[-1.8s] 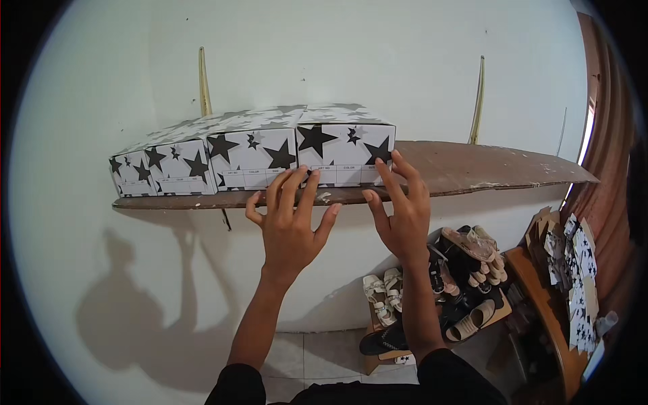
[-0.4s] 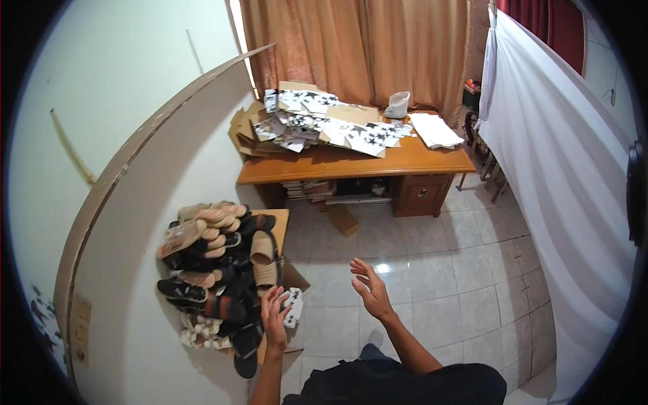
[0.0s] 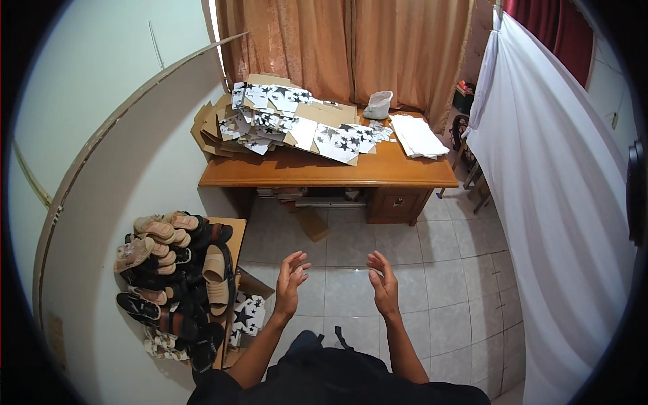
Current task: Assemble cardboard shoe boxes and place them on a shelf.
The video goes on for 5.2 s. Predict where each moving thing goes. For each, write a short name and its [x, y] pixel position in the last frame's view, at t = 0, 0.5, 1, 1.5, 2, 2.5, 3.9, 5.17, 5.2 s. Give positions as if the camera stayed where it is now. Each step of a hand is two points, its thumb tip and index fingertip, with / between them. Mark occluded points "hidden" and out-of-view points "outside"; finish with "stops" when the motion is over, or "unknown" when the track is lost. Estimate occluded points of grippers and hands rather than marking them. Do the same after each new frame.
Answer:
star-patterned cardboard shoe box: [336, 134] [336, 134] [336, 134] [336, 134] [322, 135] [326, 117] [372, 117] [385, 146] [386, 147]
left hand: [297, 269]/[299, 254] [298, 191]/[302, 186] [296, 148]/[297, 148] [304, 159]/[301, 163] [304, 161]/[299, 170] [314, 132]/[313, 135] [365, 124]/[366, 132] [370, 150]/[366, 136] [370, 153]/[366, 138]
right hand: [368, 273]/[374, 254] [357, 198]/[362, 187] [339, 152]/[343, 145] [329, 141]/[333, 136] [326, 148]/[328, 139] [330, 144]/[327, 134] [395, 126]/[396, 124] [404, 130]/[405, 136] [403, 132]/[404, 138]

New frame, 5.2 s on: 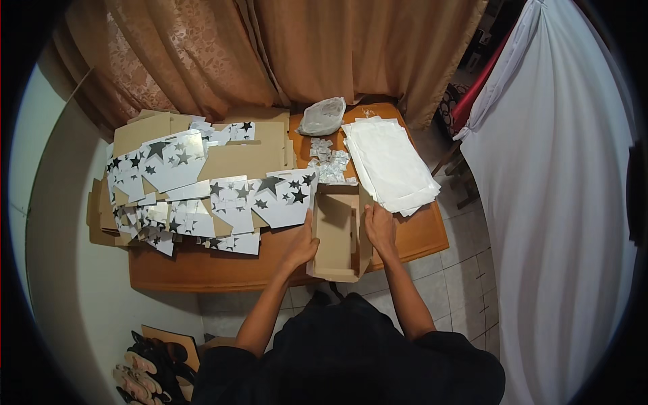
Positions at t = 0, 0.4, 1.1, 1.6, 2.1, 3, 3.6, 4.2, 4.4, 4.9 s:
left hand: [314, 239]/[305, 210] [331, 244]/[319, 219] [325, 241]/[317, 214] [343, 241]/[332, 215] [352, 238]/[340, 216] [337, 237]/[331, 217] [341, 246]/[343, 238] [346, 245]/[347, 239] stops
right hand: [370, 206]/[372, 209] [364, 201]/[367, 200] [349, 231]/[354, 203] [351, 227]/[361, 181] [356, 244]/[361, 208] [351, 273]/[356, 226] [355, 255]/[359, 236] [358, 248]/[362, 245] [361, 241]/[367, 237] [363, 245]/[368, 244]

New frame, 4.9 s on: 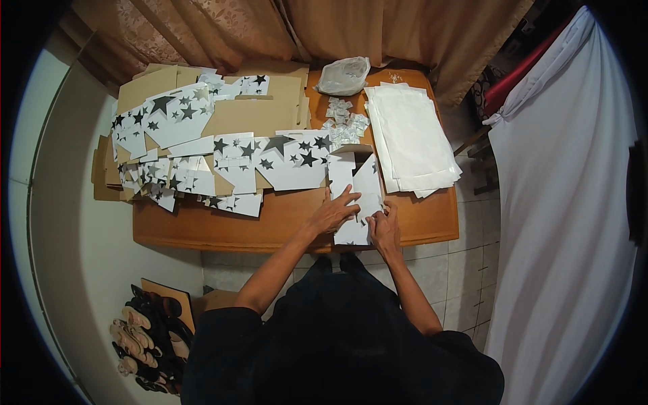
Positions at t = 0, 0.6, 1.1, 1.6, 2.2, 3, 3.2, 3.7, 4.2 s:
left hand: [352, 219]/[356, 213] [355, 215]/[357, 209] [356, 215]/[347, 180] [344, 229]/[341, 192] [346, 195]/[333, 177] [348, 186]/[338, 182] [349, 187]/[339, 184] [352, 187]/[342, 179] [346, 199]/[339, 182]
right hand: [369, 219]/[375, 219] [364, 213]/[373, 195] [365, 211]/[382, 197] [356, 221]/[378, 214] [355, 164]/[349, 153] [373, 183]/[357, 178] [375, 184]/[358, 178] [367, 190]/[356, 182] [377, 200]/[386, 181]

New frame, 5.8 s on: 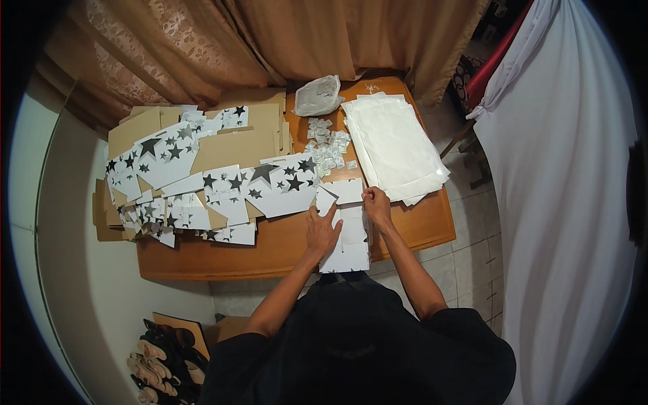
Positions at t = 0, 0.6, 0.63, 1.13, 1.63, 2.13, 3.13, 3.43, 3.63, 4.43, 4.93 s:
star-patterned cardboard shoe box: [343, 225] [345, 225] [345, 224] [345, 225] [338, 217] [309, 170] [329, 184] [329, 195] [333, 195] [332, 181] [333, 207]
left hand: [341, 223]/[336, 203] [342, 221]/[337, 199] [342, 221]/[337, 199] [346, 225]/[338, 205] [352, 217]/[309, 198] [303, 188]/[272, 184] [295, 230]/[278, 209] [300, 236]/[283, 214] [304, 236]/[290, 217] [300, 201]/[270, 177] [304, 206]/[276, 188]
right hand: [365, 195]/[364, 195] [361, 199]/[370, 191] [359, 200]/[369, 191] [357, 205]/[370, 193] [350, 222]/[361, 201] [337, 209]/[354, 178] [366, 235]/[379, 208] [363, 240]/[384, 203] [364, 240]/[385, 205] [370, 200]/[388, 189] [361, 208]/[383, 176]

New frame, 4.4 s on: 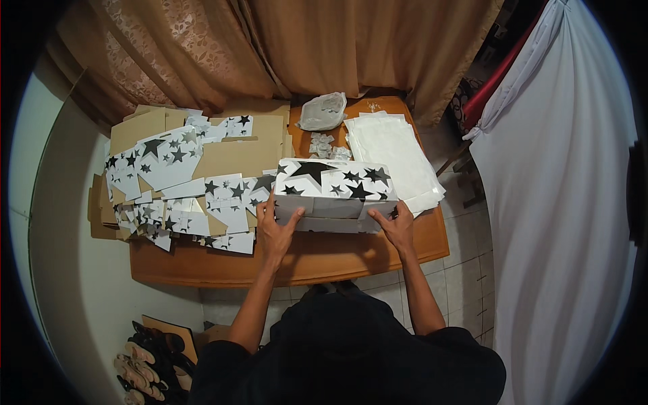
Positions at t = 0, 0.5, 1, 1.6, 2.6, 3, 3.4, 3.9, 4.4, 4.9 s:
star-patterned cardboard shoe box: [334, 194] [334, 220] [335, 240] [335, 240] [334, 239] [340, 238] [333, 235] [334, 199] [329, 208] [333, 212]
left hand: [303, 213]/[274, 188] [306, 218]/[278, 199] [312, 240]/[289, 222] [352, 263]/[349, 239] [334, 264]/[347, 224] [334, 248]/[318, 216] [299, 234]/[282, 221] [300, 237]/[269, 207] [308, 258]/[286, 241] [307, 258]/[292, 235]
right hand: [370, 214]/[386, 204] [361, 222]/[383, 191] [357, 236]/[374, 215] [357, 230]/[366, 209] [365, 263]/[364, 212] [360, 241]/[376, 204] [367, 228]/[377, 213] [371, 229]/[395, 193] [362, 250]/[376, 228] [362, 249]/[384, 221]

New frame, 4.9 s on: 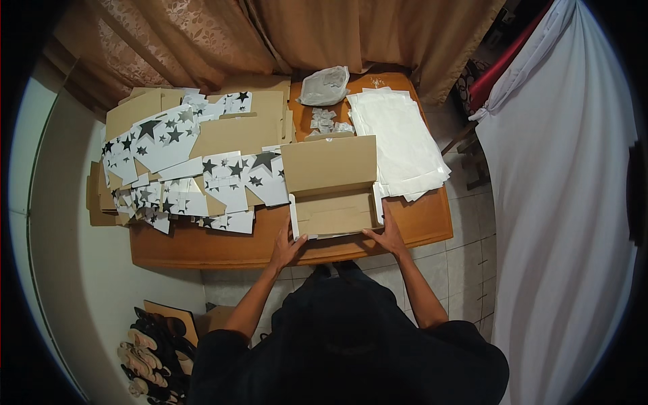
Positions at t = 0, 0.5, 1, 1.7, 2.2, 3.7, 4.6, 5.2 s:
star-patterned cardboard shoe box: [333, 190] [328, 203] [313, 200] [310, 199] stops
white tissue paper sheet: [400, 142] [400, 142] [400, 142] [400, 142] [400, 142] [396, 138] [403, 131] [405, 175]
left hand: [307, 238]/[292, 215] [306, 253]/[291, 232] [291, 249]/[275, 228] [291, 238]/[278, 218] [364, 206]/[361, 198] [370, 162]/[364, 150] [387, 153]/[369, 142] [310, 165]/[326, 165]
right hand: [364, 229]/[386, 200] [361, 243]/[382, 213] [348, 240]/[365, 207] [353, 230]/[371, 203] [400, 203]/[410, 189] [415, 161]/[420, 154] [428, 146]/[412, 151] [444, 171]/[431, 149]

